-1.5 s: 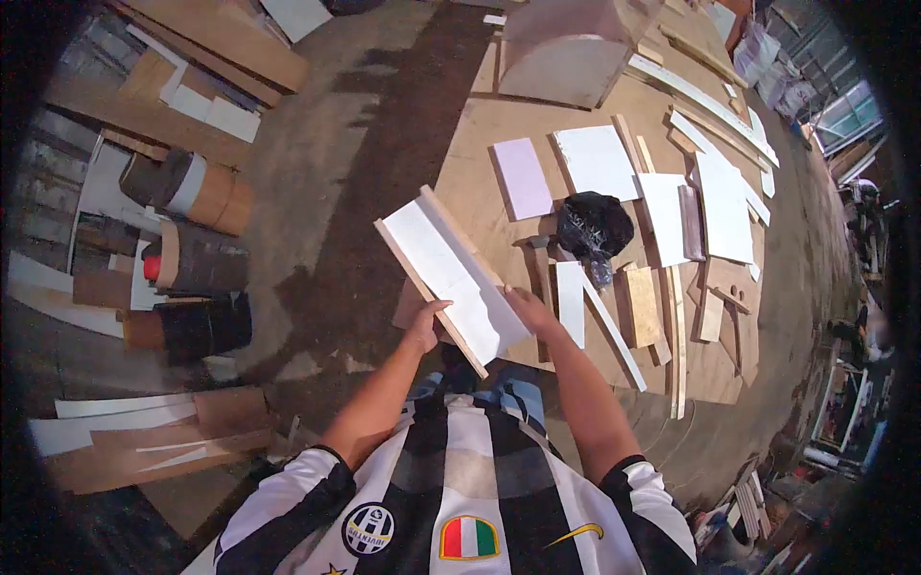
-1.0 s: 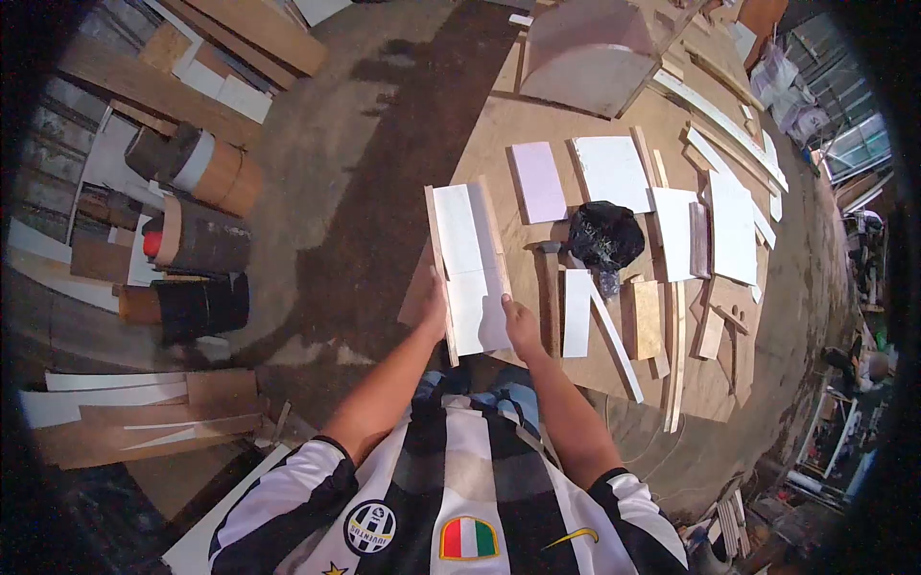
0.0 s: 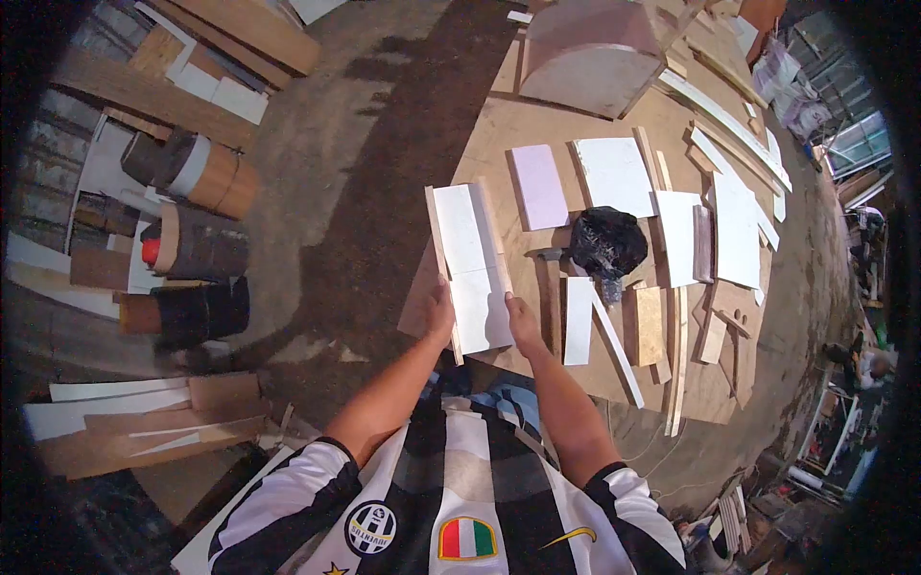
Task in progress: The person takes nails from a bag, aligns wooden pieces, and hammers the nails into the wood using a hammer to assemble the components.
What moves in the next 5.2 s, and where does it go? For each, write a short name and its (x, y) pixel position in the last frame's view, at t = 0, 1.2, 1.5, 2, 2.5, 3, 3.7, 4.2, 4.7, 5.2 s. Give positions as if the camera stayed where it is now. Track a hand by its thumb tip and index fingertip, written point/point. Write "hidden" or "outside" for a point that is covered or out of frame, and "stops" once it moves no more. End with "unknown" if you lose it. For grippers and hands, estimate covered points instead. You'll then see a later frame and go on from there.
wooden frame with two rails and a panel: (468, 259) (461, 239) (451, 236) (459, 239) (452, 246) (461, 260) (482, 269) (498, 285) (506, 289) (508, 294)
white-faced plywood panel: (479, 309) (491, 285) (495, 273) (502, 252) (509, 231) stops
hammer with wooden handle: (553, 286) (553, 286) (553, 286) (553, 286) (553, 286) (561, 290) (518, 331) (512, 337) (510, 328) (497, 333)
left hand: (437, 280)/(444, 294) (455, 276)/(449, 280) (449, 252)/(426, 223) (453, 254)/(458, 222) (450, 259)/(441, 231) (471, 270)/(446, 246) (492, 281)/(467, 262) (512, 296)/(497, 273) (506, 283)/(499, 278) (508, 288)/(500, 283)
right hand: (509, 294)/(502, 304) (511, 289)/(531, 275) (514, 269)/(520, 239) (518, 245)/(507, 224) (545, 290)/(571, 277) (556, 308)/(567, 309) (520, 357)/(526, 347) (513, 368)/(522, 353) (506, 359)/(516, 345) (496, 363)/(509, 347)

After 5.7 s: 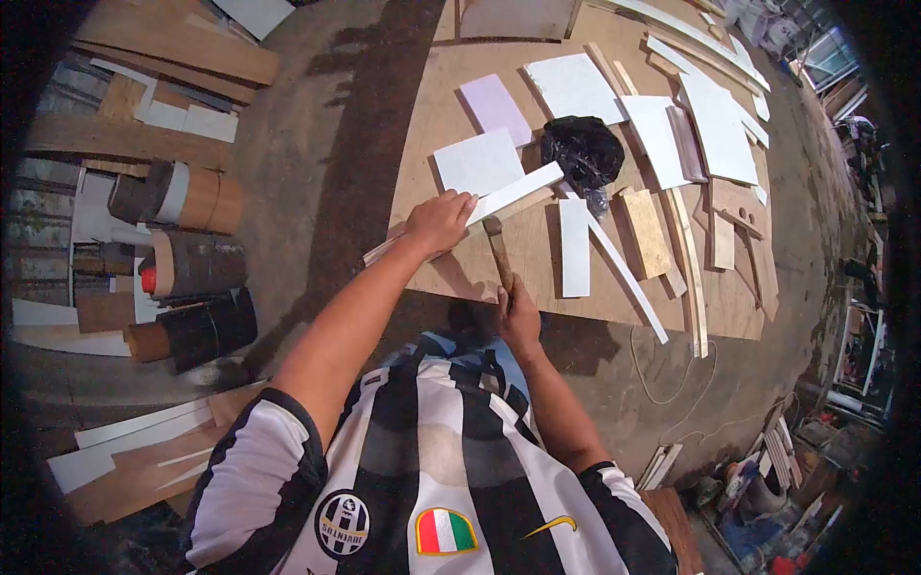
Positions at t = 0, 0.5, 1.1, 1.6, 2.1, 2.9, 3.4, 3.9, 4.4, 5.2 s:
hammer with wooden handle: (499, 254) (485, 261) (485, 261) (485, 263) (476, 273) (501, 277) (551, 228) (551, 228) (548, 227) (489, 259)
right hand: (501, 291)/(513, 273) (490, 297)/(503, 276) (491, 296)/(503, 276) (491, 294)/(503, 275) (488, 302)/(500, 283) (511, 306)/(520, 284) (513, 251)/(522, 230) (548, 230)/(550, 229) (538, 264)/(555, 251) (491, 289)/(492, 275)

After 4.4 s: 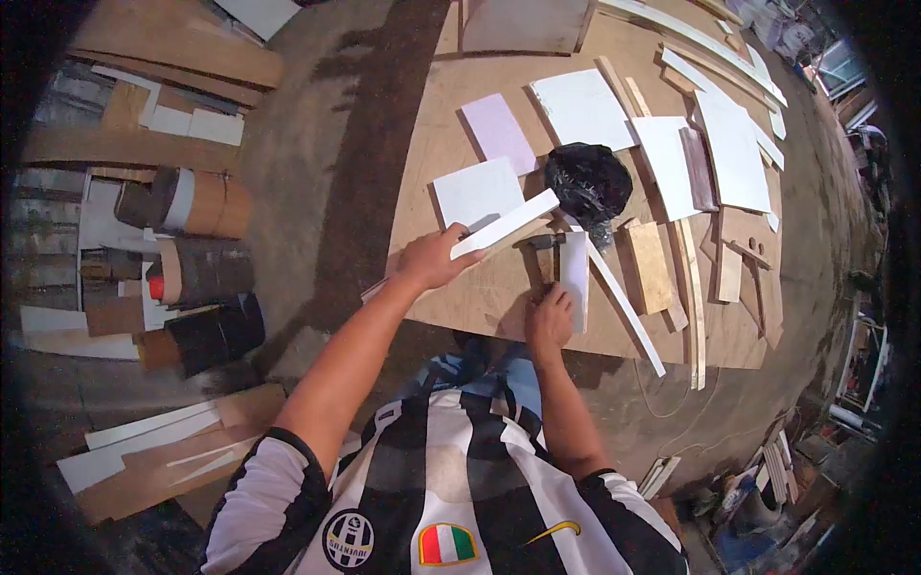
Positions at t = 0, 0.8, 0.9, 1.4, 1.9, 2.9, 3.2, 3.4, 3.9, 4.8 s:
wooden frame with two rails and a panel: (469, 244) (474, 250) (476, 249) (477, 251) (477, 249) (479, 243) (444, 257) (438, 250) (435, 265) (443, 281)
hammer with wooden handle: (547, 266) (484, 302) (481, 300) (482, 295) (481, 297) (501, 302) (543, 287) (560, 267) (566, 251) (566, 251)
left hand: (477, 252)/(463, 235) (468, 236)/(459, 240) (469, 238)/(459, 241) (470, 239)/(459, 240) (470, 238)/(459, 241) (474, 240)/(459, 238) (470, 250)/(448, 221) (460, 232)/(443, 212) (430, 215)/(431, 227) (444, 271)/(438, 251)
right hand: (537, 297)/(556, 285) (488, 325)/(491, 309) (485, 324)/(486, 308) (484, 318)/(481, 307) (484, 319)/(481, 308) (504, 321)/(509, 306) (542, 304)/(553, 295) (563, 290)/(576, 280) (578, 270)/(593, 251) (532, 276)/(529, 272)

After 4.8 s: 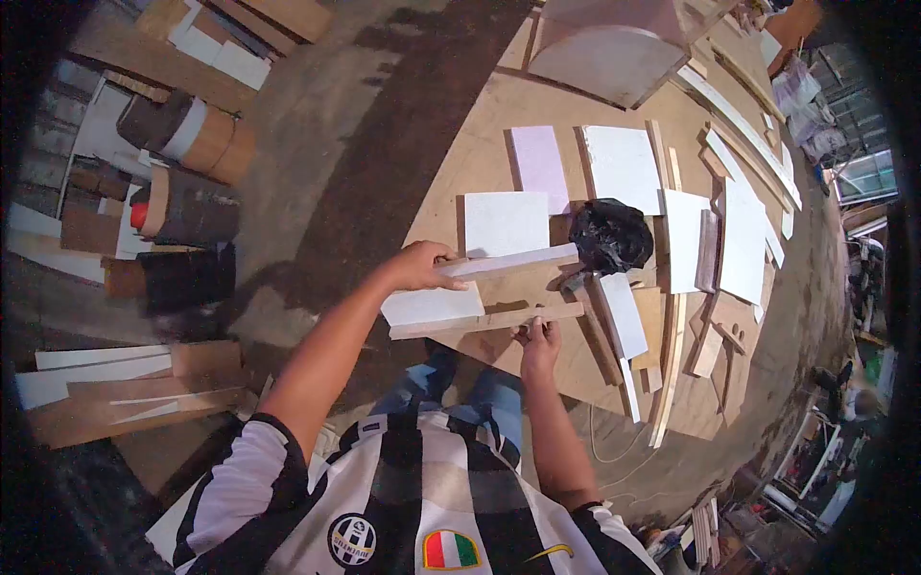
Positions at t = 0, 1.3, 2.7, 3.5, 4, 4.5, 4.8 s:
wooden frame with two rails and a panel: (453, 299) (442, 275) (441, 278) (435, 273) (435, 273) (440, 261) (471, 210)
white-faced plywood panel: (507, 223) (507, 223) (520, 313) (511, 308) (509, 309) (508, 307) (497, 290)
left hand: (460, 291)/(455, 268) (461, 327)/(473, 298) (485, 322)/(479, 322) (473, 318)/(468, 324) (476, 319)/(465, 323) (475, 314)/(454, 313) (461, 274)/(447, 263)
right hand: (539, 316)/(536, 311) (513, 306)/(528, 287) (547, 312)/(557, 289) (540, 297)/(540, 281) (532, 284)/(524, 271) (526, 282)/(522, 272) (523, 279)/(524, 264)

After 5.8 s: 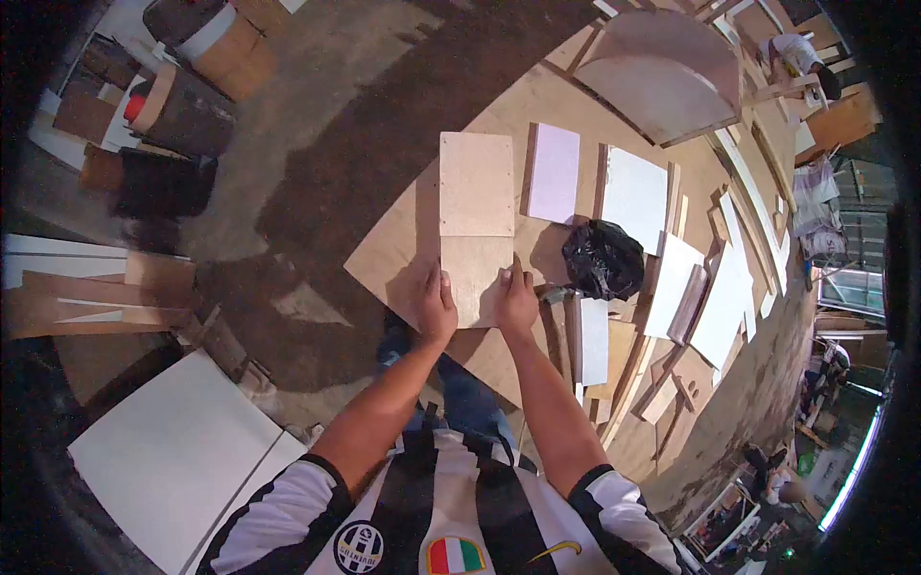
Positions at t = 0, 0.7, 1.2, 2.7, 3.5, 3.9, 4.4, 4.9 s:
white-faced plywood panel: (476, 280) (474, 278) (475, 279) (475, 274) (502, 267) stops
left hand: (445, 280)/(437, 264) (439, 270)/(434, 263) (443, 269)/(439, 267) (448, 271)/(433, 259) (588, 270)/(589, 250) (589, 269)/(591, 251) (589, 269)/(591, 251) (600, 257)/(598, 241)
right hand: (504, 272)/(517, 253) (503, 273)/(511, 258) (504, 269)/(511, 256) (500, 279)/(520, 256) (608, 263)/(613, 251) (610, 264)/(610, 256) (614, 271)/(613, 262) (612, 270)/(623, 255)

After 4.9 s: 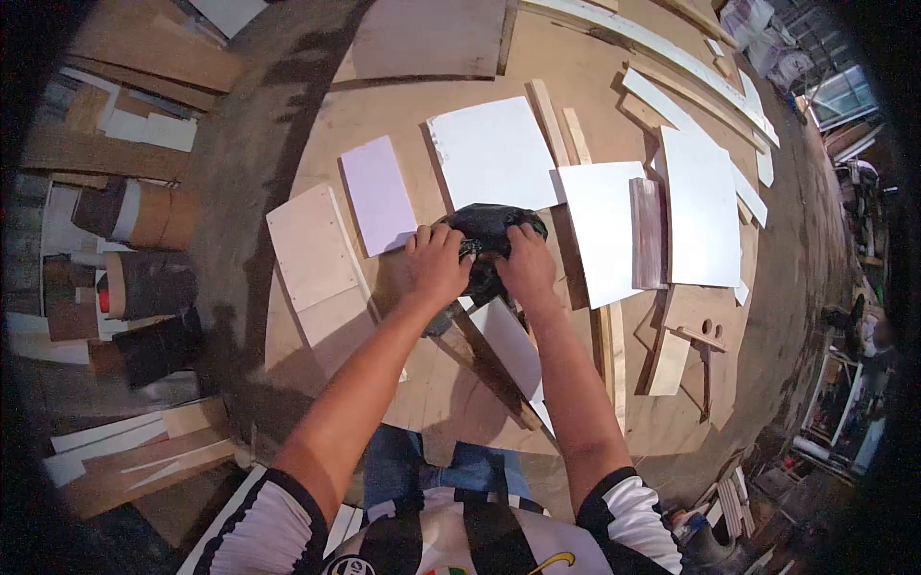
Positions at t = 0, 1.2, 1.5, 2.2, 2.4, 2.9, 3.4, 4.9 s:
small narrow white board: (508, 345) (525, 378) (555, 382) (578, 345) (573, 363) stops
long white wooden strip: (541, 413) (551, 416) (552, 367) (589, 365) (582, 355) stops
black plastic bag of nails: (486, 247) (473, 262) (478, 258) (479, 262) (480, 263) (465, 266) stops
yellowish wooden block: (567, 349) (567, 349) (567, 349) (607, 320) (605, 330) stops
left hand: (471, 254)/(459, 237) (480, 311)/(477, 289) (479, 298)/(473, 281) (469, 266)/(469, 236) (463, 268)/(467, 240) (456, 267)/(450, 255) (469, 267)/(467, 256) (471, 262)/(466, 253)
right hand: (503, 258)/(509, 231) (503, 375)/(524, 354) (536, 378)/(565, 359) (565, 344)/(599, 314) (513, 313)/(533, 288) (488, 270)/(492, 264) (496, 265)/(494, 268) (497, 264)/(495, 265)

